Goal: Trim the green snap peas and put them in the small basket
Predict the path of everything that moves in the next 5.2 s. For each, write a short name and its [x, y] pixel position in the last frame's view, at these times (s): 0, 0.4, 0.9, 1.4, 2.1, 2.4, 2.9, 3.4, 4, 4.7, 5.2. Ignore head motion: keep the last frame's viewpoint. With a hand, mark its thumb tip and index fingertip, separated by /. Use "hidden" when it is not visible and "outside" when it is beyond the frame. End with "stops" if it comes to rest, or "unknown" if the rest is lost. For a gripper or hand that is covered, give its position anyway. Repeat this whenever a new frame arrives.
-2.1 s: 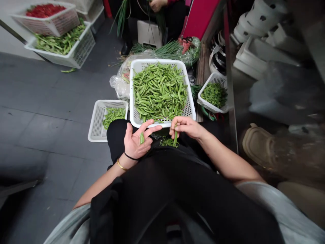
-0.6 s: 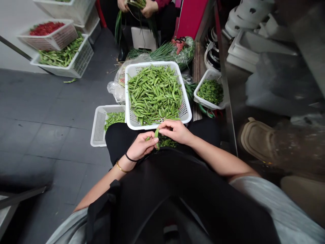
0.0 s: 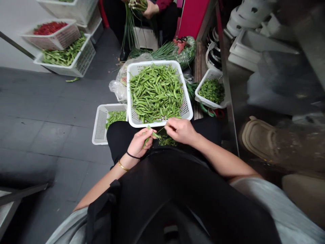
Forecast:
green snap pea pod: [153, 134] [150, 133] [150, 136] [141, 140] hidden hidden hidden hidden hidden hidden hidden
green snap pea pod: [146, 142] [140, 135] [139, 133] hidden hidden hidden hidden hidden hidden hidden hidden
green snap pea pod: hidden hidden hidden hidden [154, 132] [156, 130] [155, 135] [159, 139] [157, 138] [151, 146] [162, 141]
left hand: [154, 131]/[155, 133] [153, 134]/[152, 134] [149, 130]/[149, 134] [144, 131]/[149, 134] [163, 134]/[160, 134] [151, 132]/[150, 134] [150, 135]/[149, 138] [158, 136]/[155, 138] [159, 135]/[155, 134] [160, 143]/[160, 145] [165, 145]/[162, 148]
right hand: [167, 126]/[169, 131] [159, 136]/[161, 137] [164, 136]/[166, 139] [163, 115]/[163, 111] [163, 143]/[156, 131] [165, 133]/[159, 124] [162, 137]/[164, 138] [158, 152]/[159, 147] [161, 146]/[164, 147] [163, 140]/[163, 137] [163, 137]/[163, 140]

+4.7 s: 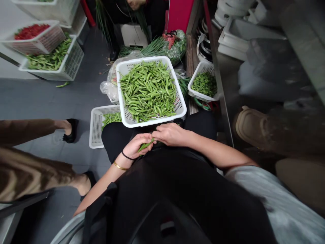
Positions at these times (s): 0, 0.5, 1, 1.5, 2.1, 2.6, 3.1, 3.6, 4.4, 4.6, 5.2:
green snap pea pod: [146, 145] [156, 139] [150, 140] [136, 130] hidden hidden hidden hidden hidden hidden hidden
green snap pea pod: hidden hidden hidden hidden hidden [152, 138] [150, 150] [144, 129] [149, 136] [131, 132] [129, 142]
left hand: [154, 141]/[154, 143] [159, 142]/[156, 146] [155, 134]/[157, 139] [131, 122]/[134, 125] [138, 127]/[140, 125] [148, 130]/[152, 127] [150, 138]/[152, 144] [136, 126]/[137, 127] [155, 138]/[153, 140] [130, 125]/[130, 129] [133, 130]/[136, 131]
right hand: [157, 137]/[157, 135] [157, 135]/[157, 138] [154, 132]/[158, 138] [167, 135]/[170, 136] [158, 114]/[159, 114] [158, 128]/[151, 132] [148, 135]/[151, 136] [168, 116]/[170, 119] [152, 134]/[156, 136] [164, 133]/[166, 133] [155, 114]/[156, 113]

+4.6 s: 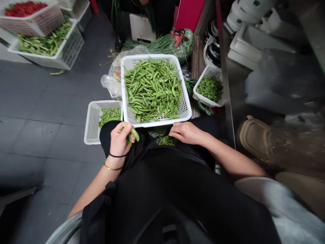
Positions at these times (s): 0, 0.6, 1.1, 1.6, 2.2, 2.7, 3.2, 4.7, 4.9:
green snap pea pod: [135, 134] [132, 144] hidden hidden hidden hidden hidden hidden hidden
green snap pea pod: hidden hidden [154, 137] [155, 140] [151, 152] [159, 148] [155, 138] hidden hidden
green snap pea pod: hidden hidden hidden hidden hidden hidden hidden [174, 108] [159, 118]
left hand: [135, 126]/[134, 130] [138, 131]/[139, 133] [153, 130]/[153, 133] [156, 134]/[155, 136] [156, 144]/[156, 149] [161, 150]/[163, 153] [155, 131]/[159, 134] [148, 131]/[149, 132] [154, 128]/[156, 128]
right hand: [169, 137]/[170, 137] [159, 115]/[159, 114] [165, 146]/[166, 143] [159, 146]/[162, 147] [167, 138]/[164, 129] [162, 144]/[164, 149] [157, 127]/[156, 132] [176, 108]/[177, 109] [166, 118]/[168, 120]

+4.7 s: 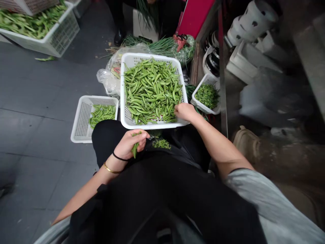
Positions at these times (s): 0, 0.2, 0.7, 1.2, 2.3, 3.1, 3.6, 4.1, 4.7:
green snap pea pod: [174, 112] [159, 122] [155, 146] [145, 134] [114, 131] hidden hidden hidden hidden
green snap pea pod: hidden hidden hidden hidden hidden [152, 116] [154, 139] [155, 151] [155, 164]
left hand: [148, 135]/[149, 137] [154, 132]/[156, 132] [155, 144]/[157, 145] [144, 133]/[142, 132] [117, 115]/[119, 117] [125, 125]/[128, 125] [153, 135]/[156, 137] [159, 144]/[160, 149] [163, 161]/[154, 163]
right hand: [176, 113]/[176, 113] [167, 123]/[168, 125] [158, 132]/[160, 136] [179, 121]/[179, 124] [168, 144]/[168, 143] [154, 118]/[156, 116] [162, 144]/[163, 144] [181, 132]/[181, 138] [160, 153]/[163, 155]

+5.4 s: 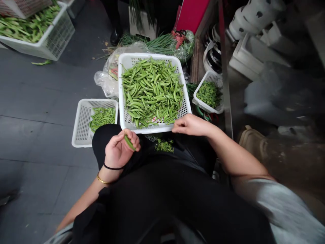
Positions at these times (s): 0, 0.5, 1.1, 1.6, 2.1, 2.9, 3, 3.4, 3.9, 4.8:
green snap pea pod: hidden hidden [156, 144] [159, 151] [156, 147] [155, 163] [154, 159] [160, 162] [153, 165] hidden
left hand: [125, 134]/[130, 139] [134, 133]/[136, 136] [155, 140]/[151, 139] [162, 146]/[157, 145] [157, 142]/[152, 143] [163, 155]/[163, 158] [165, 162]/[162, 164] [163, 165]/[158, 172] [158, 153]/[158, 162] [148, 143]/[152, 135]
right hand: [173, 134]/[176, 135] [156, 121]/[157, 121] [163, 150]/[164, 147] [165, 161]/[166, 159] [166, 152]/[164, 150] [167, 154]/[166, 148] [163, 159]/[166, 157] [163, 166]/[168, 168] [161, 153]/[166, 160] [178, 122]/[180, 122]

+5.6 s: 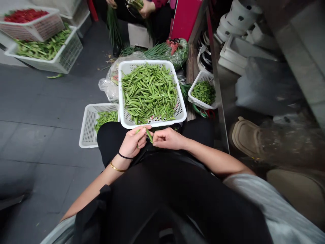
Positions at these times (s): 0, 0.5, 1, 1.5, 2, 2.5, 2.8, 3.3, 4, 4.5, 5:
green snap pea pod: [150, 136] [150, 146] [145, 137] [150, 139] [139, 136] hidden hidden hidden hidden hidden hidden
green snap pea pod: hidden hidden hidden hidden hidden [155, 128] [151, 145] [152, 137] [154, 143] [136, 133] [136, 142]
left hand: [148, 130]/[150, 129] [150, 137]/[149, 140] [142, 131]/[138, 134] [152, 140]/[152, 142] [137, 136]/[145, 134] [153, 133]/[153, 129] [151, 138]/[153, 139] [148, 136]/[146, 135] [151, 146]/[151, 145] [134, 125]/[137, 130] [145, 135]/[146, 135]
right hand: [153, 146]/[156, 146] [151, 133]/[153, 136] [155, 139]/[153, 132] [156, 133]/[155, 138] [171, 113]/[171, 115] [161, 131]/[160, 130] [155, 133]/[154, 132] [170, 129]/[170, 132] [158, 143]/[162, 144] [161, 140]/[160, 142] [171, 109]/[171, 111]

